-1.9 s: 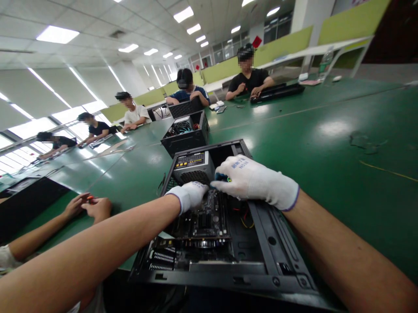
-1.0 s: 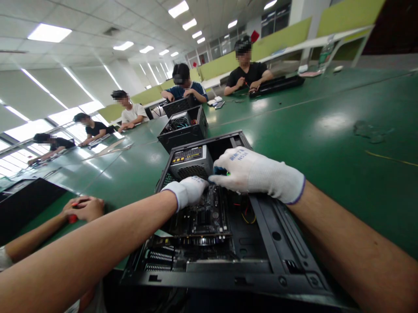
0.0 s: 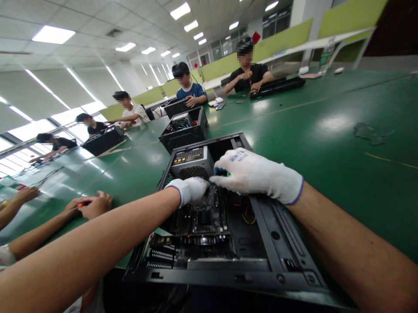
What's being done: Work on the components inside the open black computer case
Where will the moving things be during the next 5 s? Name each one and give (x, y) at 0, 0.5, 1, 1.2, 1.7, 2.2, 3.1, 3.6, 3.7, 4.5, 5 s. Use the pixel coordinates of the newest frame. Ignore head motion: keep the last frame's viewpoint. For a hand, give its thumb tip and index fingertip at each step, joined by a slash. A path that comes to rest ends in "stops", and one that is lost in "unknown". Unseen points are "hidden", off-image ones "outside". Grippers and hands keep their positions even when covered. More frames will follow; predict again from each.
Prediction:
black computer case with dark motherboard: (219, 219) (219, 219) (209, 222) (192, 224) (109, 212) (65, 205) stops
black computer case with green motherboard: (185, 130) (185, 130) (185, 130) (185, 130) (185, 130) (185, 130) (183, 136) (183, 163) (183, 173) (182, 230) (192, 234)
CPU cooler with teal fan: hidden hidden (180, 126) (180, 126) (180, 126) (180, 126) (180, 126) (180, 126) (180, 126) (180, 126) (215, 190)
left hand: (204, 203)/(208, 192) (205, 208)/(206, 188) (183, 235)/(185, 230) (159, 277)/(174, 248) unknown
right hand: (211, 180)/(222, 177) (211, 179)/(221, 176) (255, 180)/(244, 160) (248, 188)/(240, 165) unknown

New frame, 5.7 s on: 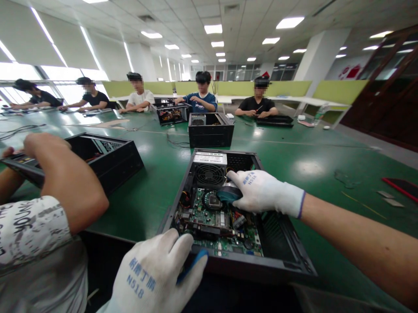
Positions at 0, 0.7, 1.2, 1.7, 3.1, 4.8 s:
CPU cooler with teal fan: (230, 192) (240, 168) (235, 172) stops
left hand: (200, 252)/(189, 245) (199, 251)/(190, 245) (200, 251)/(189, 245) (199, 251)/(189, 245) (217, 200)/(217, 194) (214, 204)/(218, 194)
right hand: (235, 199)/(230, 182) (236, 167)/(244, 161) (224, 159)/(237, 155) (231, 179)/(235, 160) (236, 183)/(238, 154) (235, 180)/(238, 158)

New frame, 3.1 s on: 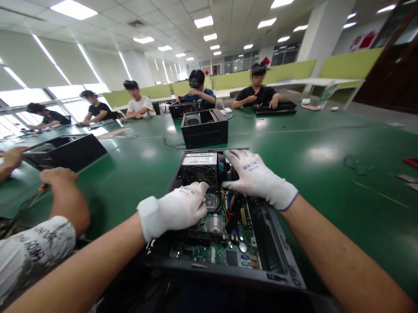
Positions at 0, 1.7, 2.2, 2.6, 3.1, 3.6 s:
CPU cooler with teal fan: (225, 167) (233, 167) stops

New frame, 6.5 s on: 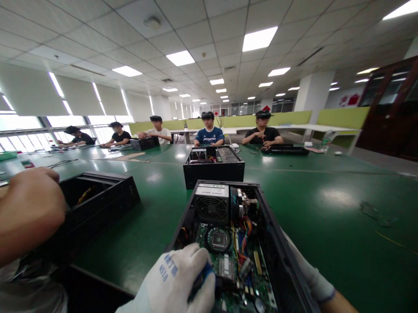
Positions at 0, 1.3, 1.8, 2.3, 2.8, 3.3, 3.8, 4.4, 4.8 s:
black computer case with green motherboard: (231, 250) (230, 248) (178, 235) (89, 202) stops
wide black computer case with blue motherboard: (214, 166) (214, 166) (214, 166) (214, 166) (212, 166) (215, 180) (240, 225) (255, 269) (251, 262)
black CPU cooler with white label: hidden hidden hidden hidden hidden hidden (214, 204) (214, 204) (225, 228)
left hand: (208, 272)/(208, 278) (200, 270)/(198, 277) (115, 247)/(116, 247) (82, 247)/(99, 239) (90, 220)/(106, 214) (80, 234)/(105, 229) (142, 232)/(142, 232) (215, 205)/(211, 195) (226, 194)/(222, 185)

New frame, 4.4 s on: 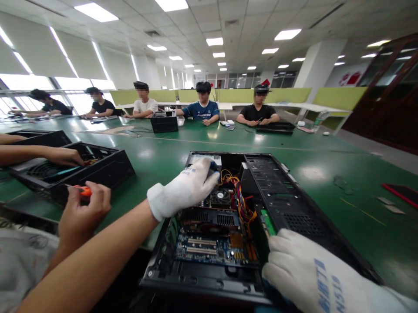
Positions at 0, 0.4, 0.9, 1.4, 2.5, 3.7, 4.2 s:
black CPU cooler with white label: (220, 197) (220, 195) (222, 181) (227, 179) (228, 179) (228, 180) (226, 190)
left hand: (213, 175)/(209, 167) (222, 167)/(219, 159) (216, 177)/(213, 168) (210, 202)/(212, 195) (213, 210)/(215, 198) unknown
right hand: outside/(260, 281) (223, 205)/(228, 190) (226, 194)/(229, 181) (230, 189)/(233, 176) (233, 189)/(234, 178) (234, 191)/(233, 177) (233, 204)/(233, 190)

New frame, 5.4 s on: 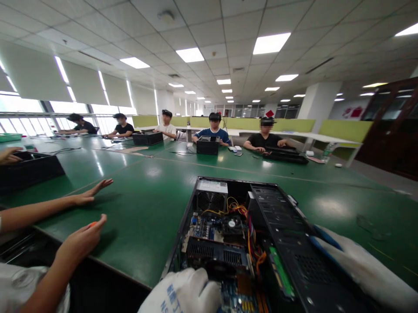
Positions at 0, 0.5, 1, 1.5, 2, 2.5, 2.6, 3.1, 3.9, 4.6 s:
wide black computer case with blue motherboard: (248, 252) (176, 223) (115, 186) stops
black computer case with red and yellow wiring: (207, 146) (207, 146) (207, 146) (214, 163) (215, 166) (224, 187) (227, 197) (237, 225) (244, 248) (249, 252)
black CPU cooler with yellow-green label: hidden hidden hidden hidden hidden hidden hidden (234, 213) (234, 213) (232, 227)

